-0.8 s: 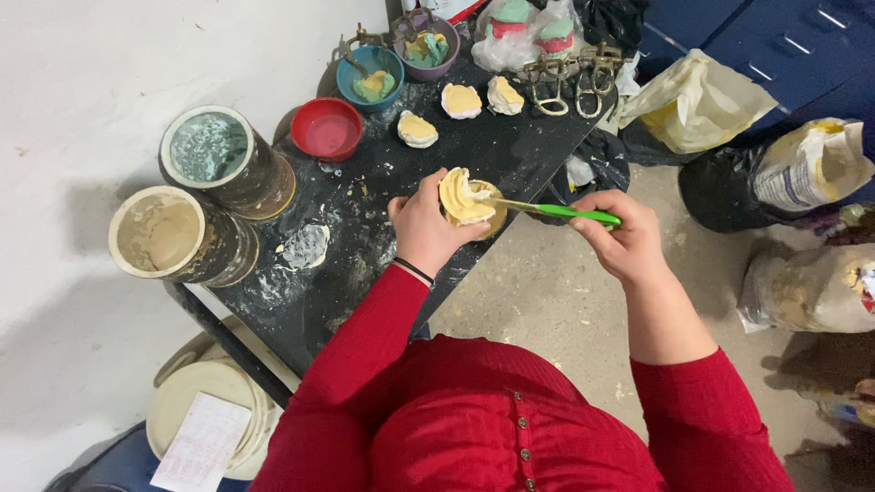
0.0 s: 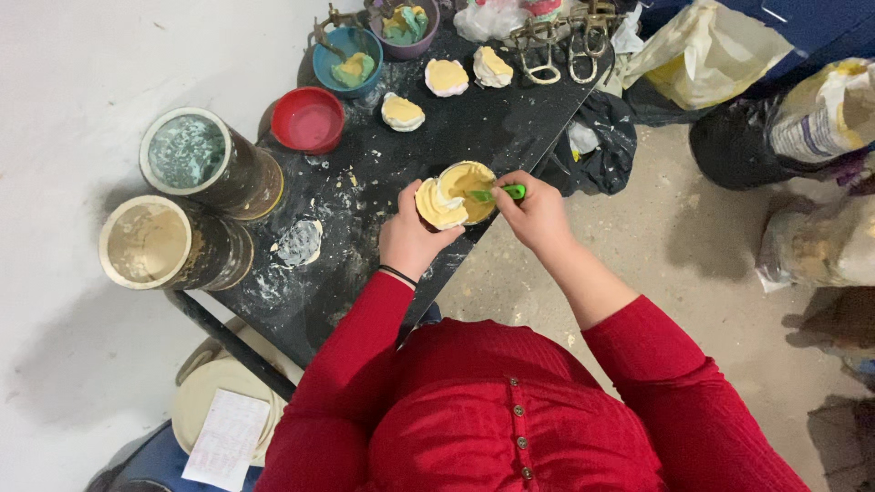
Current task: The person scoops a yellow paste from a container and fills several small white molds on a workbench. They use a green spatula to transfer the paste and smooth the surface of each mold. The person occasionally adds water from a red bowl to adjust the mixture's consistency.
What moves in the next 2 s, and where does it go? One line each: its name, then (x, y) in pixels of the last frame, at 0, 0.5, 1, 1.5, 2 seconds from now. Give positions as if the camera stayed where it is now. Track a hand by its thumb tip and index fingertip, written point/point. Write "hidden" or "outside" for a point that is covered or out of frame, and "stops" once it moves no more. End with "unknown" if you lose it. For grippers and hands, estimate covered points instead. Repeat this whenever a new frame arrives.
left hand: (459, 230)/(417, 183) (471, 234)/(430, 188) stops

